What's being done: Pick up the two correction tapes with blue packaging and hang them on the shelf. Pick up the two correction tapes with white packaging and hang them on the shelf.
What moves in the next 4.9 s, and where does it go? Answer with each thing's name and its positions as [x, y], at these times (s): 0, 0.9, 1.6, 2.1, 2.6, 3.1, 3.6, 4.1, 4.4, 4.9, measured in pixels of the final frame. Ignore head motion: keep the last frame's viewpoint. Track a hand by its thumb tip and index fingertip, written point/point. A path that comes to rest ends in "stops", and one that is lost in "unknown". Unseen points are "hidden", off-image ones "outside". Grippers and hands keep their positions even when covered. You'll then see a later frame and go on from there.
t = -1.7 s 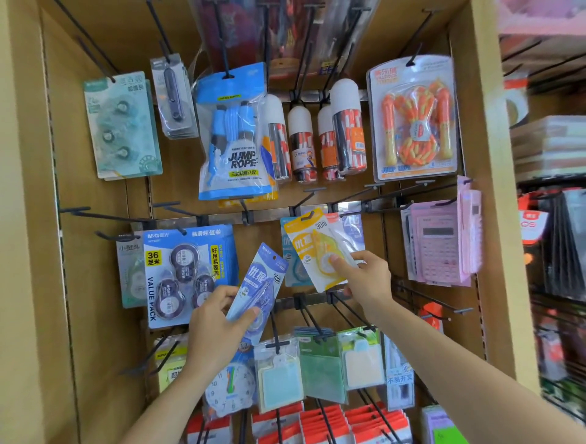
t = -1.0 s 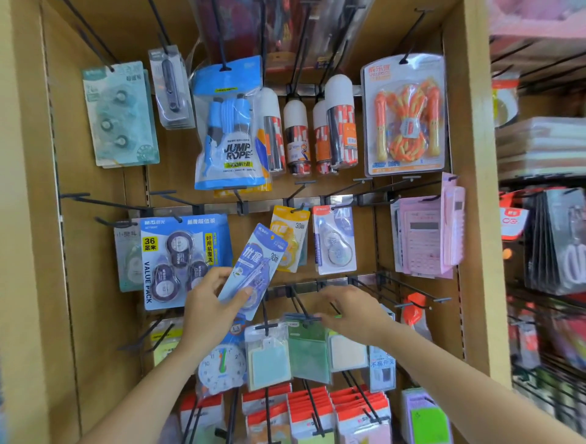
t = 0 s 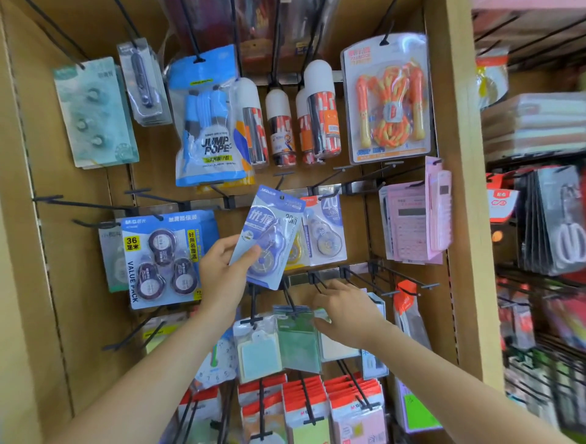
blue 30m correction tape pack: [268, 237] [269, 238] [285, 238] stops
left hand: [256, 247]/[248, 238] [259, 243]/[250, 235] [265, 276]/[249, 257] outside outside outside outside outside unknown
right hand: [315, 322]/[317, 312] [315, 320]/[314, 312] [334, 323]/[325, 305] [360, 339]/[355, 331] outside outside outside outside outside outside

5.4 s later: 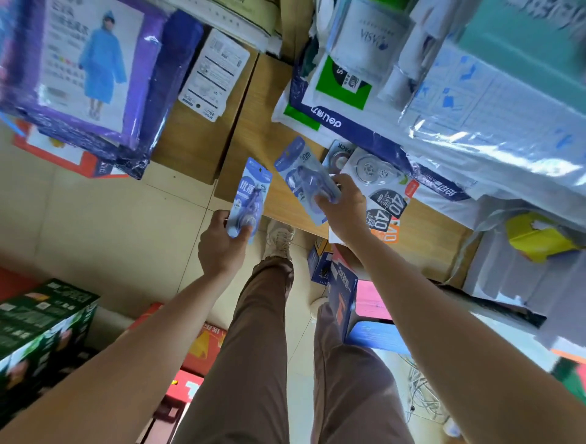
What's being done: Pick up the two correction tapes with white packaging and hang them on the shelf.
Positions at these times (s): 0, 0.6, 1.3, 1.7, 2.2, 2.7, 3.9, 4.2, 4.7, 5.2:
blue 30m correction tape pack: [307, 179] outside hidden hidden hidden hidden hidden hidden hidden hidden
left hand: [248, 222]/[234, 221] [423, 380]/[387, 337] unknown
right hand: [320, 195]/[327, 183] outside unknown

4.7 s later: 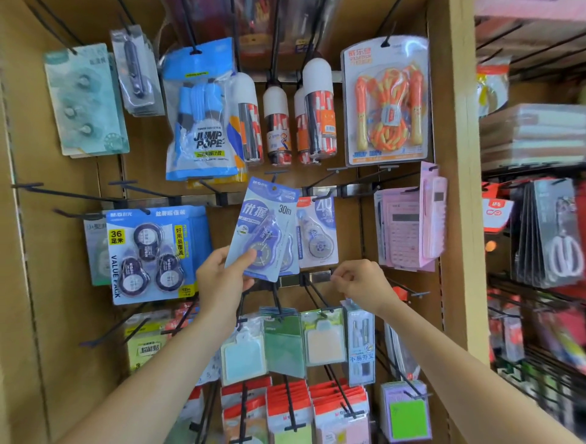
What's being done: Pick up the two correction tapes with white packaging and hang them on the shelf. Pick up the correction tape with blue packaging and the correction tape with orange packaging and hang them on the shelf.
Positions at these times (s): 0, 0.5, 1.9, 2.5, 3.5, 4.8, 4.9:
blue 30m correction tape pack: [263, 229] [265, 234] [268, 243] hidden hidden hidden hidden
left hand: [251, 248]/[246, 246] [253, 251]/[247, 249] [253, 394]/[254, 392] outside outside outside outside
right hand: [334, 277]/[330, 281] [335, 276]/[331, 280] [336, 321]/[330, 313] outside outside outside outside

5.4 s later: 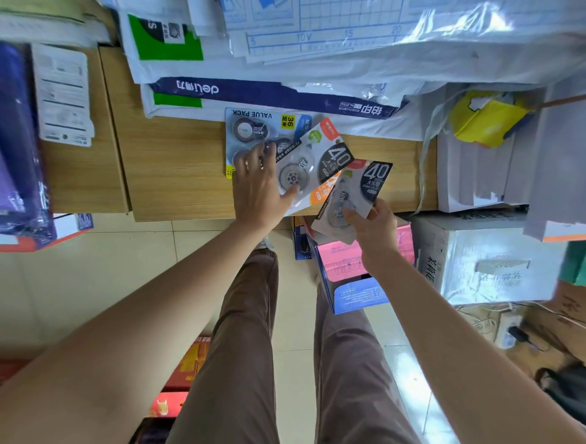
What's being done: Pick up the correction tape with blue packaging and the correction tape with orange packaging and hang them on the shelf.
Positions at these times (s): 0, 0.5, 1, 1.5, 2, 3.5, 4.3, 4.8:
white and black 40m correction tape pack: [353, 200] [358, 202] [374, 211] [563, 260] hidden hidden hidden hidden
white and black 40m correction tape pack: [309, 165] [312, 171] [298, 189] [354, 193] hidden hidden hidden hidden
left hand: [294, 184]/[270, 148] [305, 197]/[280, 172] [288, 214]/[277, 199] [334, 244]/[306, 216] unknown
right hand: [347, 209]/[356, 202] [351, 214]/[360, 204] [366, 223]/[376, 217] [521, 276]/[541, 279] unknown

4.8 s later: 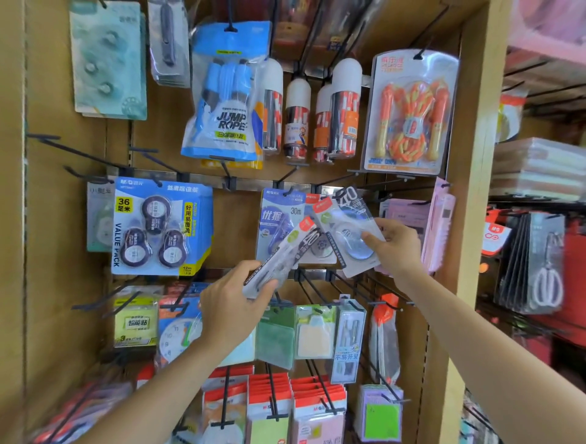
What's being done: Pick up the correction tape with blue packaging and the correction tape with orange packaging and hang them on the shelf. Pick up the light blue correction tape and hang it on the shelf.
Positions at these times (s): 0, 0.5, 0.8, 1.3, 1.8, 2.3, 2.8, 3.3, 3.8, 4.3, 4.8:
white and black 40m correction tape pack: [282, 257] [319, 232] [353, 238] [365, 235] [360, 231] [340, 229] [328, 231] [328, 231] hidden hidden hidden
left hand: [272, 279]/[262, 269] [308, 258]/[298, 245] [329, 265]/[314, 244] [338, 323]/[329, 294] [331, 325]/[330, 291] [326, 323]/[329, 292] [313, 323]/[320, 296] outside outside outside outside
right hand: [365, 231]/[368, 219] [350, 250]/[352, 232] [358, 253]/[363, 236] [372, 240]/[378, 220] [370, 231]/[375, 212] [349, 228]/[357, 211] [358, 284]/[355, 261] [364, 431]/[353, 414] outside outside outside

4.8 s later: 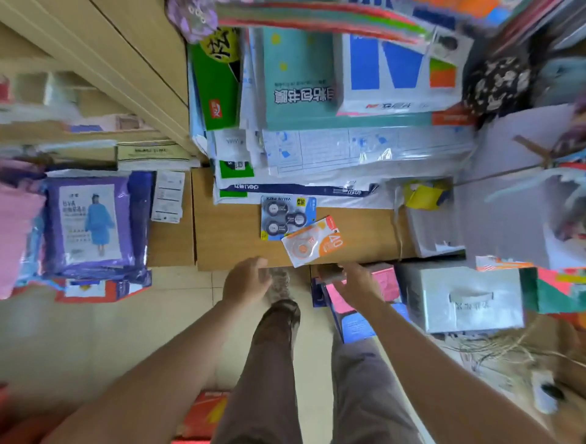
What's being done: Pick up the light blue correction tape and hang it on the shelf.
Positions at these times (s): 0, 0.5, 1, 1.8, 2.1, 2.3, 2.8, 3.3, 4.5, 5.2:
orange correction tape pack: [312, 241] [310, 239] [302, 241] [303, 237] [303, 233] [304, 234] [297, 241] [306, 242] hidden hidden
blue three-tape value pack: [287, 216] [287, 215] [262, 238] [258, 238] [261, 251] [261, 252] [248, 258] [240, 266] hidden hidden
left hand: [268, 276]/[267, 265] [276, 254]/[280, 224] [275, 278]/[265, 253] [264, 266]/[244, 242] [255, 263]/[234, 264] [259, 267]/[237, 277] [246, 275]/[241, 281] [239, 282]/[234, 287] unknown
right hand: [335, 282]/[338, 272] [308, 269]/[307, 239] [313, 262]/[300, 246] [306, 264]/[308, 233] [309, 249]/[321, 222] [308, 251]/[321, 229] [302, 259]/[315, 230] [310, 261]/[317, 242] unknown

